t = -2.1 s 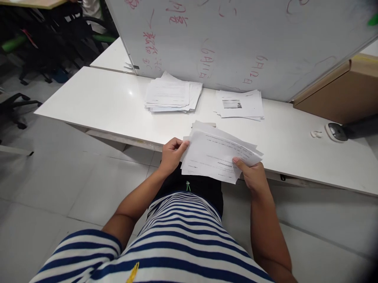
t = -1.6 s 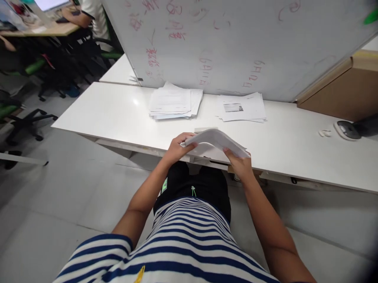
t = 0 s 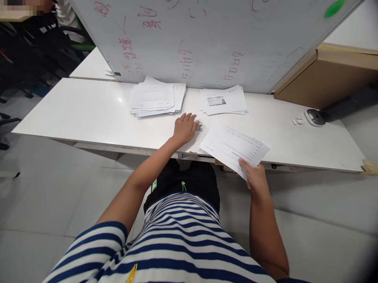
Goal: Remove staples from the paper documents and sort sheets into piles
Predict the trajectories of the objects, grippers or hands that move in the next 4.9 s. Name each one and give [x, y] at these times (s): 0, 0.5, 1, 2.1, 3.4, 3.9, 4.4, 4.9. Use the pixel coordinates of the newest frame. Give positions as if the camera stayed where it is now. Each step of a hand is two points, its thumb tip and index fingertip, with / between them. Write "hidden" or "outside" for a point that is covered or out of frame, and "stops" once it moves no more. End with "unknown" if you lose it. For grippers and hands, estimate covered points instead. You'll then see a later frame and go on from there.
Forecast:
printed paper sheets: [234, 149] [217, 149] [216, 150] [217, 152] [220, 145] [226, 127] [220, 101] [223, 101]
left hand: [198, 121]/[197, 116] [203, 115]/[205, 115] [207, 115]/[208, 114] [206, 121]/[209, 117] [184, 131]/[183, 124] [184, 131]/[183, 126] [183, 130]/[184, 124] [176, 120]/[176, 116]
right hand: [238, 158]/[240, 157] [224, 160]/[224, 158] [224, 160]/[225, 159] [224, 158]/[226, 157] [229, 154]/[232, 150] [232, 134]/[236, 131] [233, 107]/[232, 106] [219, 121]/[230, 108]

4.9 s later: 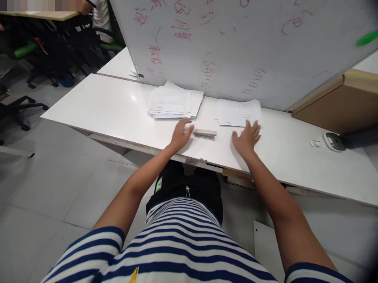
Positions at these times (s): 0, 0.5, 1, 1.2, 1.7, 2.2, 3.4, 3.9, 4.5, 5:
paper sheets with printed table: hidden [173, 98] [173, 96] [173, 98] [219, 153] [229, 158] [209, 157] [206, 159] stops
left hand: [192, 125]/[192, 121] [182, 110]/[176, 106] [168, 109]/[168, 108] [173, 111]/[173, 113] [205, 163]/[208, 159] [186, 107]/[171, 98] [218, 181]/[209, 157] [197, 135]/[188, 120] [180, 105]/[174, 107] [211, 178]/[207, 165]
right hand: [234, 132]/[247, 120] [228, 139]/[237, 129] [228, 139]/[236, 130] [229, 137]/[236, 129] [227, 150]/[220, 147] [244, 163]/[245, 157] [226, 158]/[220, 153] [223, 163]/[221, 158] [225, 165]/[222, 159] unknown

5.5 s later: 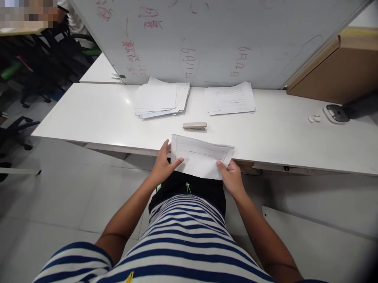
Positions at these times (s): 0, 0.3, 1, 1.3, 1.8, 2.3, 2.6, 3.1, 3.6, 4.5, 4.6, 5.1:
paper sheets with printed table: [201, 156] [198, 141] [194, 135] [194, 136] [214, 139] [225, 147] [225, 147] [225, 147] [226, 147] [237, 141] [231, 142] [224, 143]
left hand: [182, 158]/[172, 141] [171, 146]/[169, 142] [181, 139]/[182, 137] [181, 140]/[182, 141] [190, 137]/[192, 131] [204, 116]/[203, 111] [205, 119]/[205, 114] [205, 119]/[205, 114] [204, 119]/[205, 116] [187, 124]/[184, 119] [184, 129]/[181, 121] [182, 130]/[183, 125]
right hand: [218, 161]/[216, 155] [214, 146]/[212, 138] [203, 144]/[202, 142] [203, 148]/[201, 146] [227, 151]/[227, 148] [238, 154]/[238, 153] [236, 154]/[237, 151] [236, 153]/[238, 151] [236, 154]/[238, 151] [248, 153]/[250, 150] [243, 152]/[244, 150] [237, 152]/[238, 151]

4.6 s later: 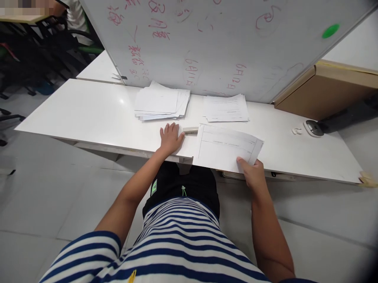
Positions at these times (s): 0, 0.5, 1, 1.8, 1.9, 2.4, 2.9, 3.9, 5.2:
paper sheets with printed table: [227, 148] [221, 148] [221, 149] [225, 104] [222, 107] [226, 109] stops
mostly blank paper sheets: hidden hidden hidden hidden hidden hidden [159, 99] [171, 117] [186, 159]
left hand: [184, 132]/[181, 125] [182, 134]/[182, 129] [182, 134]/[182, 129] [182, 134]/[182, 130] [182, 134]/[182, 130] [181, 135]/[182, 130] [174, 112]/[166, 104] [166, 123]/[166, 133] [165, 163]/[168, 167]
right hand: [238, 158]/[239, 156] [232, 157]/[233, 156] [232, 158]/[232, 157] [238, 111]/[238, 109] [236, 112]/[236, 111] [235, 114]/[249, 103] [221, 132]/[228, 121] [215, 133]/[215, 128] [206, 167]/[203, 166]

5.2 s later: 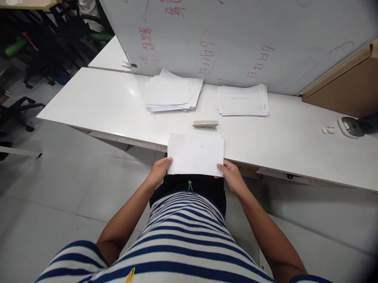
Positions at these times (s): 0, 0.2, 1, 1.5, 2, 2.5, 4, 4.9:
mostly blank paper sheets: [196, 154] [197, 156] [204, 158] [206, 158] [208, 160] [208, 157] [211, 162] [209, 132]
left hand: [174, 158]/[176, 161] [178, 160]/[177, 160] [179, 161]/[177, 160] [174, 159]/[163, 152] [181, 156]/[182, 161] [179, 151]/[175, 160] [153, 79]/[147, 78] [191, 134]/[189, 129]
right hand: [216, 164]/[213, 162] [217, 162]/[216, 159] [225, 166]/[221, 168] [228, 168]/[226, 166] [227, 168]/[226, 165] [227, 167]/[227, 164] [228, 171]/[227, 165] [227, 139]/[226, 135]

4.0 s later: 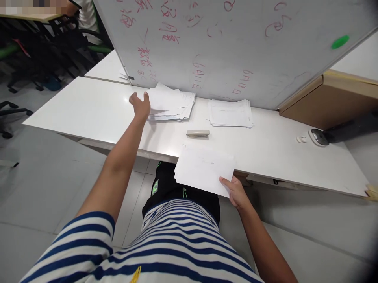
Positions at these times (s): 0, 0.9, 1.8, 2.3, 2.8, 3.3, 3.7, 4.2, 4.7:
mostly blank paper sheets: [204, 169] [202, 140] [205, 145] [227, 159] [225, 161] [223, 159] [221, 159] [226, 161] [227, 161]
left hand: [150, 92]/[144, 90] [186, 143]/[183, 138] [192, 144]/[191, 143] [205, 136]/[206, 132] [206, 129]/[208, 127] [214, 126]/[213, 122] [215, 127]/[214, 121] [212, 116]/[209, 115] [190, 140]/[193, 130]
right hand: [220, 177]/[219, 172] [218, 147]/[217, 143] [213, 153]/[212, 149] [235, 169]/[237, 168] [232, 169]/[236, 168] [231, 168]/[233, 168] [230, 168]/[232, 167] [236, 169]/[238, 166] [237, 170]/[239, 163]

